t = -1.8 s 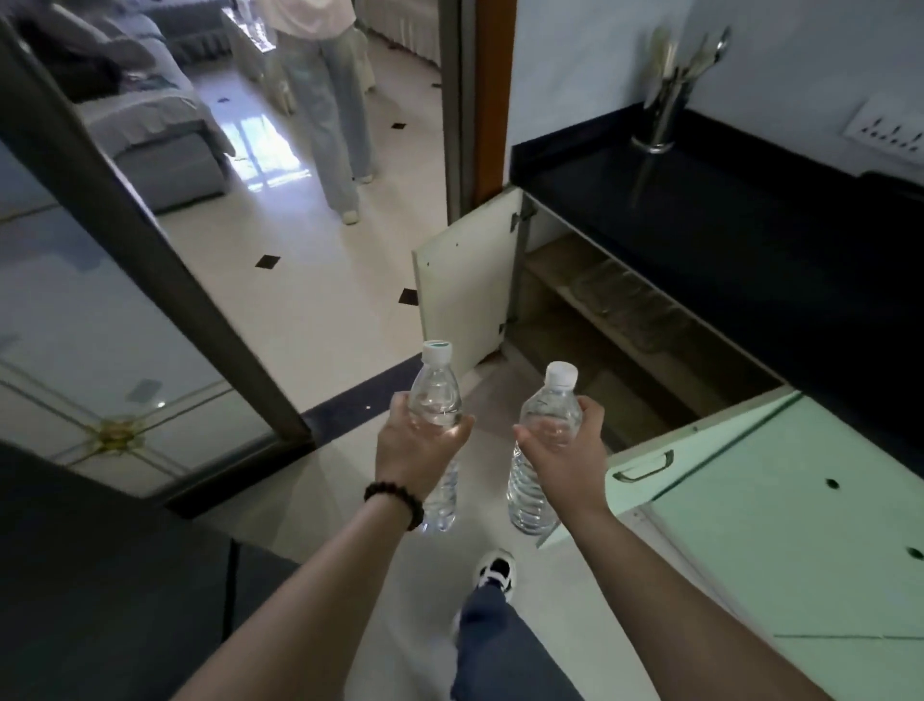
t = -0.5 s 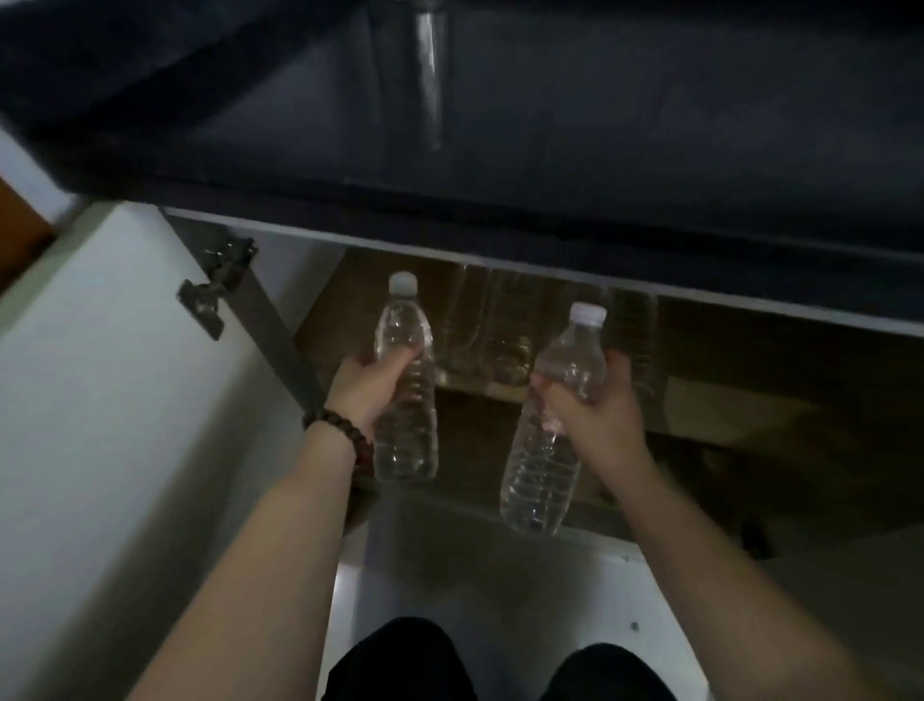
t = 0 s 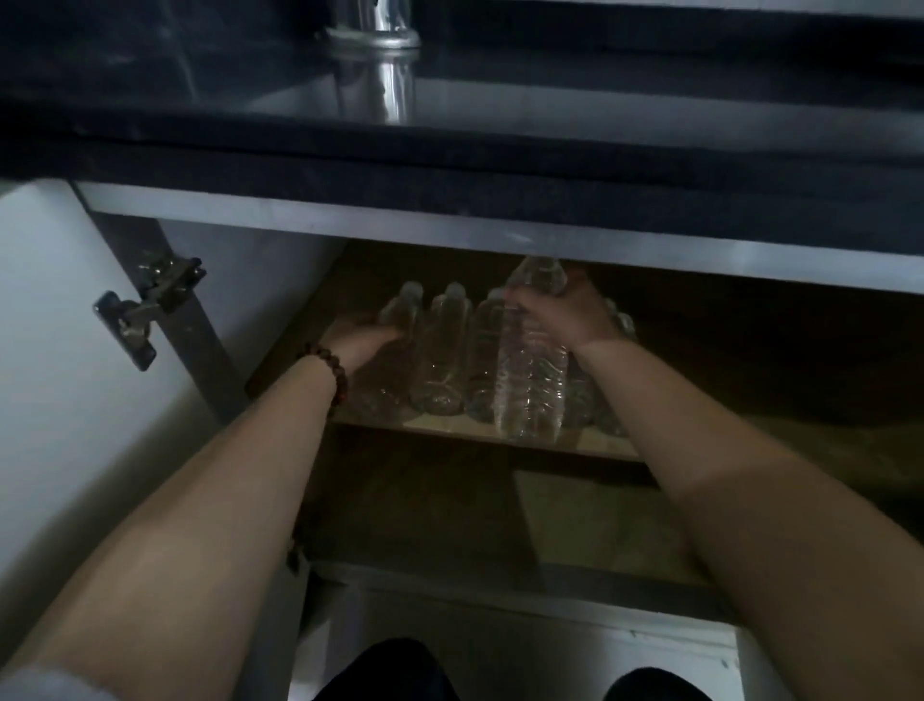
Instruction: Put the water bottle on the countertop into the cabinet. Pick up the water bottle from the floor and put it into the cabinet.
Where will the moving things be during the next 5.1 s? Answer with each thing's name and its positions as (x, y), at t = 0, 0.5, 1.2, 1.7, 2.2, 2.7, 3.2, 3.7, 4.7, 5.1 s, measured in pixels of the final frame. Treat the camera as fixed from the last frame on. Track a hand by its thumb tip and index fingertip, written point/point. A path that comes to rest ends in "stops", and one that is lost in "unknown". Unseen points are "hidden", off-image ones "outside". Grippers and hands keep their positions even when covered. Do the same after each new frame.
clear ribbed water bottle with white cap: (531, 351) (539, 333) (548, 341) hidden hidden hidden hidden hidden hidden hidden
left hand: (415, 319)/(388, 321) (412, 343)/(396, 324) (438, 368)/(400, 329) (688, 361)/(567, 288) unknown
right hand: (494, 282)/(524, 277) (509, 303)/(520, 291) (528, 346)/(559, 302) (816, 383)/(836, 318) unknown

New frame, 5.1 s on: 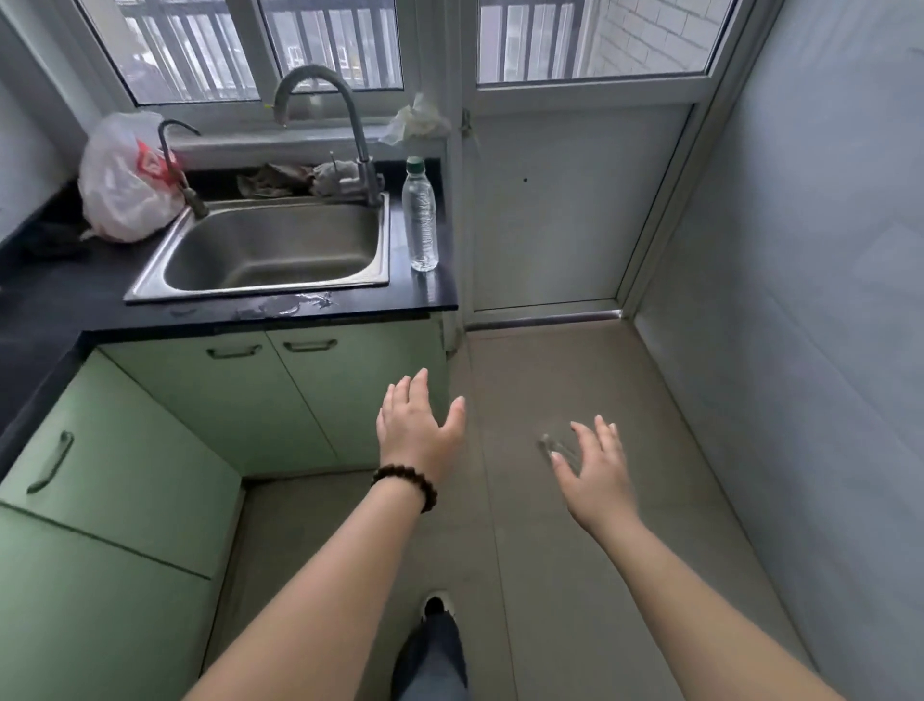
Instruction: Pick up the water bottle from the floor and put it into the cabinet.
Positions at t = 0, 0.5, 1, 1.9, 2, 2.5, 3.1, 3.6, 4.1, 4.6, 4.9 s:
clear water bottle with green cap: (420, 218) (420, 218) (425, 206) (556, 296) (551, 320) (509, 428) (502, 430) (519, 352) (524, 452) outside outside
clear plastic water bottle with white cap: (556, 451) (556, 451) (556, 451) (556, 451) (556, 451) (556, 451) (562, 429) (581, 343) (554, 356) (546, 596) outside
left hand: (456, 395)/(418, 367) (434, 233)/(393, 216) (447, 200)/(420, 194) (578, 285)/(554, 279) (573, 309)/(549, 301) (529, 426)/(509, 417) (522, 427)/(504, 420) (541, 337)/(516, 332) (538, 415)/(518, 427) outside outside
right hand: (555, 450)/(573, 419) (506, 276)/(521, 261) (512, 259)/(527, 246) (626, 319)/(632, 307) (620, 338)/(626, 326) (562, 440)/(575, 427) (561, 439)/(570, 428) (571, 342)/(580, 330) (552, 362)/(544, 341) (569, 628)/(539, 589) outside

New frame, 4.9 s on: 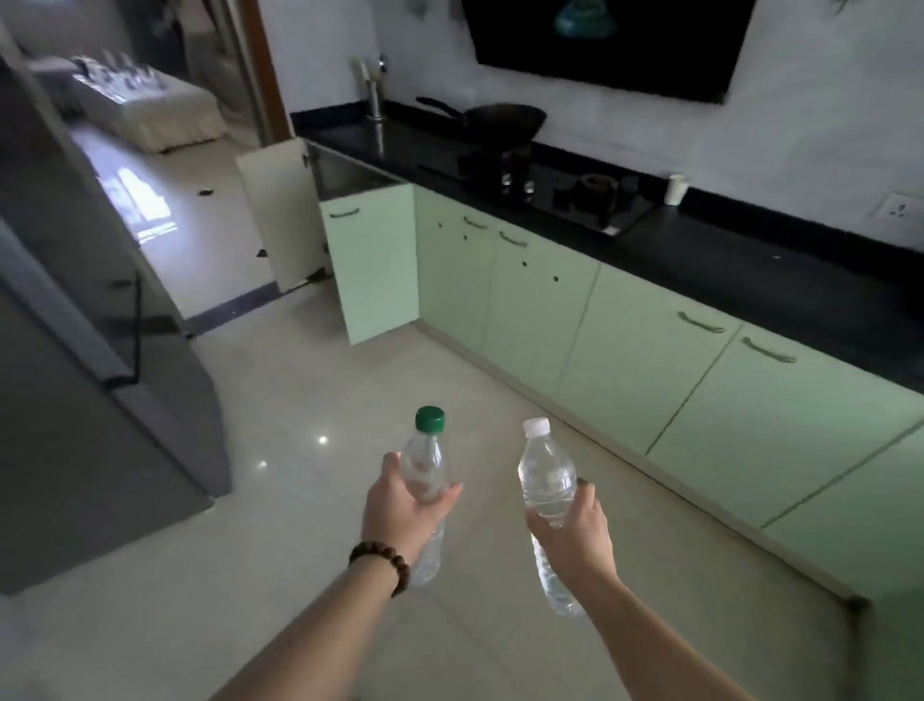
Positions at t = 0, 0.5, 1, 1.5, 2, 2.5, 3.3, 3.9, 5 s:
clear water bottle with green cap: (423, 494) (257, 382) (254, 272) (229, 213) (238, 169) (289, 165) (347, 209) (360, 189) (368, 193)
clear plastic water bottle with white cap: (553, 513) (364, 381) (334, 273) (283, 221) (281, 178) (320, 179) (376, 206) (394, 206) (384, 202)
left hand: (459, 483)/(419, 474) (278, 360)/(244, 361) (268, 253)/(242, 257) (242, 199)/(223, 200) (248, 161)/(238, 159) (299, 157)/(291, 156) (350, 191)/(354, 198) (358, 176)/(361, 180) (353, 202)/(356, 188)
right hand: (529, 508)/(562, 492) (342, 379)/(378, 360) (318, 270)/(343, 262) (270, 220)/(290, 215) (271, 176)/(290, 177) (313, 176)/(327, 178) (376, 206)/(384, 207) (396, 199)/(404, 208) (355, 196)/(368, 180)

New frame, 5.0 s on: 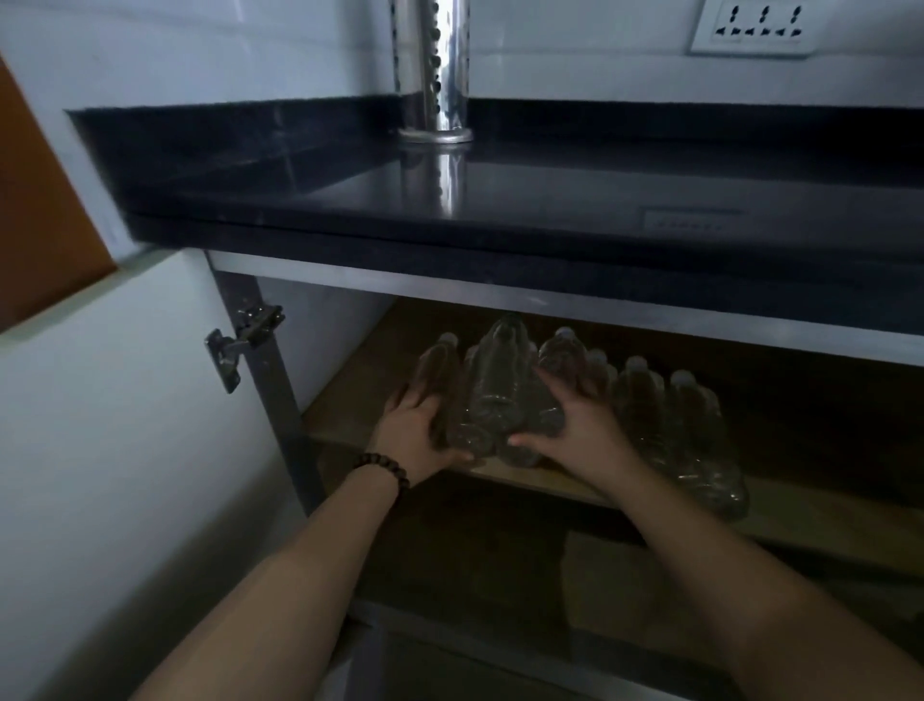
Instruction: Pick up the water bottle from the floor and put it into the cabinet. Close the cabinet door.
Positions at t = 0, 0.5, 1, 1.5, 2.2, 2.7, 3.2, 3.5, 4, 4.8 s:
clear ribbed water bottle with white cap: (556, 379) (546, 373) (502, 365) (499, 372) stops
clear water bottle with green cap: (491, 387) (485, 378) (450, 368) (454, 369) (452, 368) (452, 367) (440, 366) stops
clear plastic water bottle with white cap: (703, 441) (703, 441) (703, 441) (689, 429) (635, 378) (562, 377) (547, 379) stops
left hand: (473, 451)/(446, 384) (485, 440)/(426, 347) (477, 419)/(440, 354) (473, 418)/(438, 353) (465, 419)/(434, 355) (473, 413)/(438, 351) (454, 443)/(420, 379) (446, 437)/(421, 375) (443, 435)/(409, 371) (444, 410)/(412, 369)
right hand: (508, 435)/(535, 357) (507, 408)/(532, 354) (465, 415)/(487, 338) (644, 487)/(657, 419) (599, 422)/(622, 359) (534, 430)/(551, 349) (575, 469)/(602, 413) (561, 454)/(586, 408) (558, 456)/(589, 392) (595, 434)/(629, 385)

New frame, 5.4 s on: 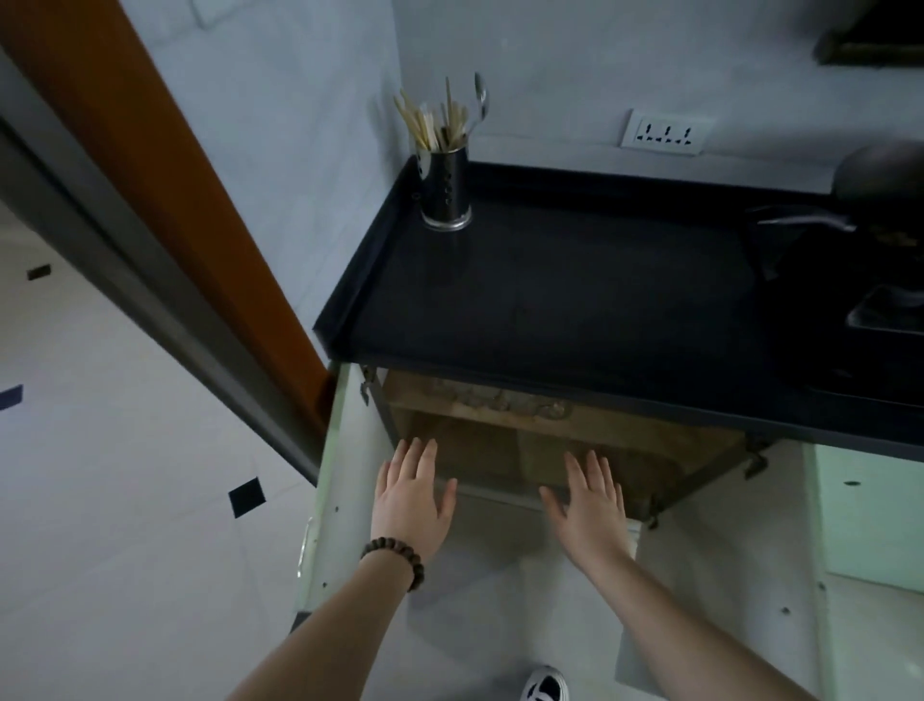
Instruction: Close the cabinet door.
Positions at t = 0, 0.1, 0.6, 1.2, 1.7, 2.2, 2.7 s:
pale green left cabinet door: (344, 484) (344, 484) (344, 503) (408, 479) (431, 458) (431, 448) (437, 415)
pale green right cabinet door: (736, 556) (736, 556) (736, 556) (736, 556) (717, 570) (679, 506) (661, 480)
left hand: (454, 471)/(429, 431) (432, 485)/(411, 444) (328, 589)/(308, 527) (467, 584)/(450, 533) (500, 546)/(496, 497) (480, 541)/(468, 467) (509, 459)/(499, 399)
right hand: (544, 481)/(571, 446) (538, 492)/(568, 457) (496, 582)/(538, 540) (718, 661)/(771, 633) (765, 690)/(806, 690) (565, 570)/(636, 528) (527, 447)/(591, 419)

